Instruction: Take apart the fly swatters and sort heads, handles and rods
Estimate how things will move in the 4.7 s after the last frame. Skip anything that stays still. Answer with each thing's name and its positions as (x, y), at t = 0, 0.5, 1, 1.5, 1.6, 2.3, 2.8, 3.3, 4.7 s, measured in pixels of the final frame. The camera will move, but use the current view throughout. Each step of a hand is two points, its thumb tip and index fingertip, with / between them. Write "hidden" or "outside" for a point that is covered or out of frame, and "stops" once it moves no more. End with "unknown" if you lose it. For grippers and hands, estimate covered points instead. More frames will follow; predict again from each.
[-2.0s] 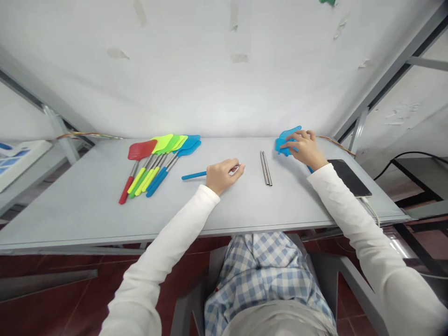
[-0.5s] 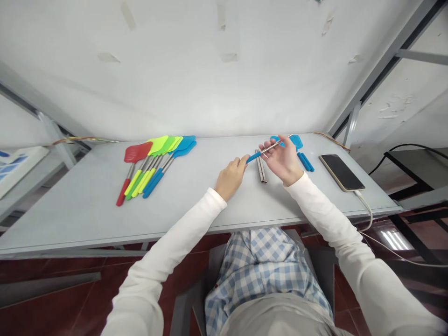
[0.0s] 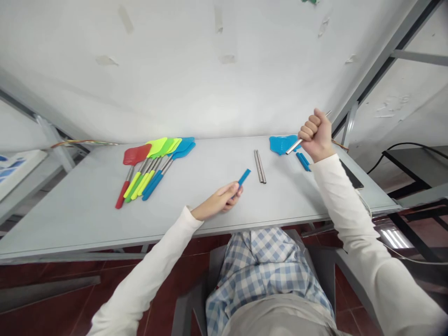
blue handle grip: (243, 178) (234, 167) (247, 165) (296, 160) (297, 158) hidden hidden hidden hidden
metal telescopic rod: (300, 142) (264, 163) (258, 163) stops
blue fly swatter head: (186, 146) (186, 146) (186, 146) (186, 146) (186, 146) (211, 151) (270, 162) (267, 167) (269, 162)
blue handle grip: (153, 186) (153, 186) (153, 186) (153, 186) (153, 186) (184, 179) (203, 175) stops
metal telescopic rod: (167, 165) (167, 165) (167, 165) (167, 165) (167, 165) (194, 167) (236, 168) (230, 172) (232, 167)
left hand: (241, 180)/(240, 193) (239, 177)/(239, 169) (250, 177)/(245, 159) (183, 172)/(172, 166) (176, 172)/(166, 168) (194, 171)/(195, 165) (236, 170)/(239, 163) (242, 174)/(236, 172) (241, 169)/(240, 166)
right hand: (307, 110)/(314, 129) (262, 161)/(259, 150) (245, 159)/(250, 166) (293, 159)/(297, 154) (293, 159)/(297, 155) (282, 156)/(281, 159) (268, 143)/(265, 138) (273, 173)/(264, 174) (269, 156)/(258, 150)

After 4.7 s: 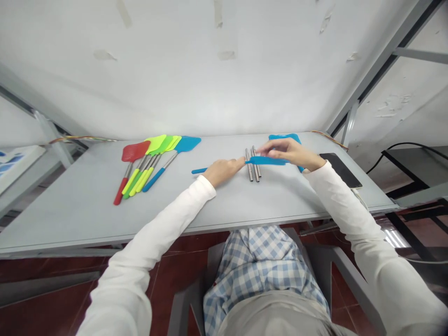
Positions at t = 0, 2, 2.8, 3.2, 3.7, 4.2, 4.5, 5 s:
blue fly swatter head: (267, 161) (275, 161) (263, 159) (258, 151) (257, 154) (265, 157) (259, 152) (252, 133)
blue handle grip: (199, 171) (201, 167) (197, 169) (195, 167) (196, 171) (200, 169) (197, 169) (188, 164)
metal telescopic rod: (230, 165) (232, 164) (228, 164) (225, 160) (225, 163) (229, 163) (226, 161) (215, 151)
left hand: (240, 168)/(238, 165) (239, 164)/(239, 165) (236, 165)/(237, 164) (235, 161)/(233, 159) (234, 163)/(234, 162) (238, 163)/(237, 160) (236, 161)/(234, 158) (230, 151)/(227, 151)
right hand: (268, 154)/(257, 149) (256, 160)/(260, 174) (253, 166)/(258, 153) (260, 162)/(255, 160) (257, 159)/(255, 152) (254, 160)/(257, 147) (257, 161)/(257, 155) (255, 170)/(250, 171)

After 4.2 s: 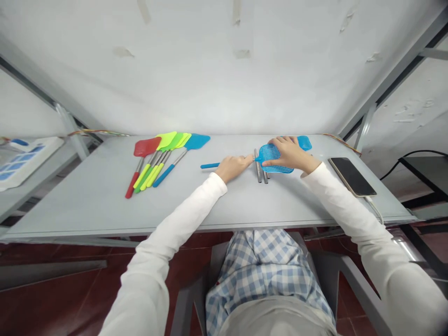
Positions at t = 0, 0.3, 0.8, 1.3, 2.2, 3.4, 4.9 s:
blue fly swatter head: (274, 158) (269, 152) (262, 132) (267, 140) (273, 152) (268, 151) (266, 156)
blue handle grip: (210, 166) (206, 166) (198, 161) (203, 164) (212, 167) stops
metal telescopic rod: (238, 161) (235, 160) (225, 149) (231, 153) (239, 160) (237, 158) (237, 161)
left hand: (246, 162)/(245, 160) (244, 160)/(242, 157) (239, 150)/(236, 149) (241, 152)/(238, 152) (248, 160)/(247, 158) (244, 158)/(246, 157) (246, 163)/(244, 162)
right hand: (263, 160)/(266, 148) (266, 161)/(266, 155) (264, 170)/(259, 171) (263, 159)/(259, 149) (262, 154)/(266, 132) (257, 155)/(261, 137) (257, 160)/(259, 149)

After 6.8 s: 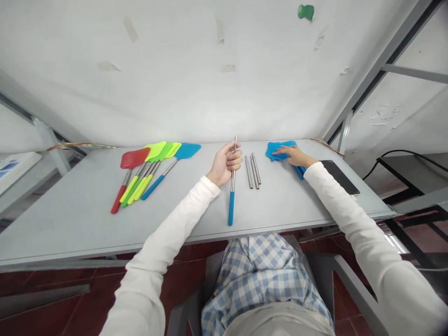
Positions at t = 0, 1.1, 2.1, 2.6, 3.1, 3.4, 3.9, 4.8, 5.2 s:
blue handle grip: (231, 208) (245, 170) (252, 174) (248, 162) (232, 202) (221, 182) (228, 172) (286, 161) (289, 164)
metal telescopic rod: (234, 165) (263, 149) (263, 159) (263, 155) (314, 128) (262, 163) (262, 166) (261, 171) (261, 171)
blue fly swatter head: (187, 150) (187, 150) (187, 150) (187, 150) (187, 150) (187, 150) (187, 150) (187, 150) (211, 154)
blue handle grip: (153, 188) (153, 188) (153, 188) (153, 188) (153, 188) (153, 188) (153, 188) (153, 188) (164, 196)
metal telescopic rod: (170, 168) (170, 168) (170, 168) (170, 168) (170, 168) (170, 168) (170, 168) (172, 166) (191, 171)
left hand: (237, 141)/(238, 148) (253, 171)/(253, 173) (258, 166)/(247, 177) (245, 165)/(245, 164) (238, 192)/(226, 201) (223, 180)/(226, 174) (230, 177)/(228, 170) (183, 171)/(173, 166) (193, 171)/(191, 169)
right hand: (289, 159)/(274, 156) (278, 130)/(272, 140) (263, 136)/(273, 146) (266, 138)/(269, 147) (332, 109)/(336, 118) (268, 136)/(272, 138) (250, 161)/(250, 145) (282, 160)/(283, 157) (276, 160)/(277, 155)

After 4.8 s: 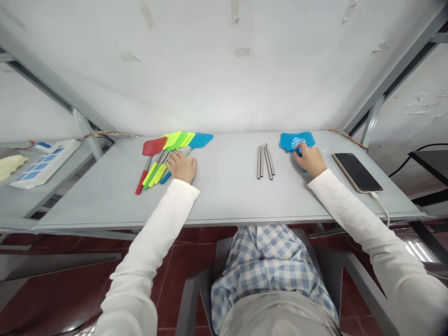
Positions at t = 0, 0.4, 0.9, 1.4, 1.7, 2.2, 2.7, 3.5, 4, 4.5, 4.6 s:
blue handle grip: (299, 152) (301, 155) (305, 159) stops
blue fly swatter head: (200, 140) (222, 144) (283, 127) (275, 148) (275, 150) (277, 144) (292, 137) (271, 149) (271, 144) (296, 132) (294, 136)
blue handle grip: (165, 177) (178, 181) (200, 169) (223, 156) (220, 160) (219, 156) (212, 153) (205, 161) (205, 155) (203, 149) (205, 149)
metal telescopic rod: (186, 154) (203, 159) (257, 146) (248, 155) (246, 158) (244, 155) (247, 149) (234, 160) (232, 154) (228, 147) (232, 149)
left hand: (196, 160)/(187, 154) (205, 160)/(204, 158) (251, 152)/(255, 148) (258, 159)/(259, 155) (258, 160)/(256, 159) (255, 157)/(255, 157) (248, 152)/(246, 154) (256, 160)/(252, 159) (251, 153)/(246, 154) (244, 143)/(238, 153) (246, 146)/(240, 155)
right hand: (295, 152)/(296, 149) (288, 151)/(289, 146) (266, 148)/(256, 139) (262, 155)/(262, 154) (261, 159)/(262, 155) (263, 154)/(263, 151) (275, 146)/(275, 145) (259, 157)/(259, 155) (265, 150)/(262, 149) (278, 139)/(284, 137) (279, 140)/(283, 140)

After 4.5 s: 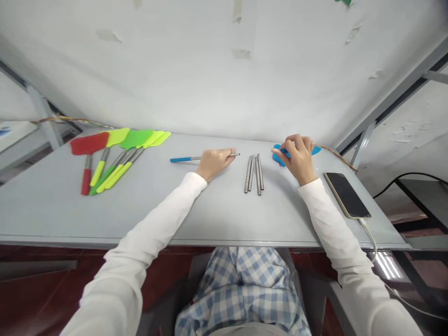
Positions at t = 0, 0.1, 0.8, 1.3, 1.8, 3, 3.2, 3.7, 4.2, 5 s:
blue fly swatter head: (293, 152) (290, 156) (295, 136) (292, 153) (295, 158) stops
blue handle grip: (181, 160) (185, 160) (197, 158) (200, 154) hidden (217, 149) (223, 157) (239, 164) (231, 153) (214, 196)
metal telescopic rod: (216, 157) (220, 160) (224, 165) (219, 164) (206, 138) (250, 144) (253, 159) (262, 164) (254, 146) (289, 149)
left hand: (235, 153)/(228, 161) (237, 156)/(230, 164) (237, 161)/(228, 169) (228, 160)/(227, 160) (211, 135)/(223, 138) (216, 152)/(217, 150) (222, 159)/(219, 157) (242, 167)/(236, 165) (235, 156)/(230, 153) (217, 189)/(206, 203)
right hand: (272, 153)/(278, 151) (272, 154)/(277, 154) (289, 148)/(284, 137) (293, 160)/(286, 157) (263, 160)/(259, 156) (297, 134)/(280, 135) (288, 132)/(272, 137) (268, 134)/(257, 150) (278, 134)/(270, 144) (300, 128)/(309, 137)

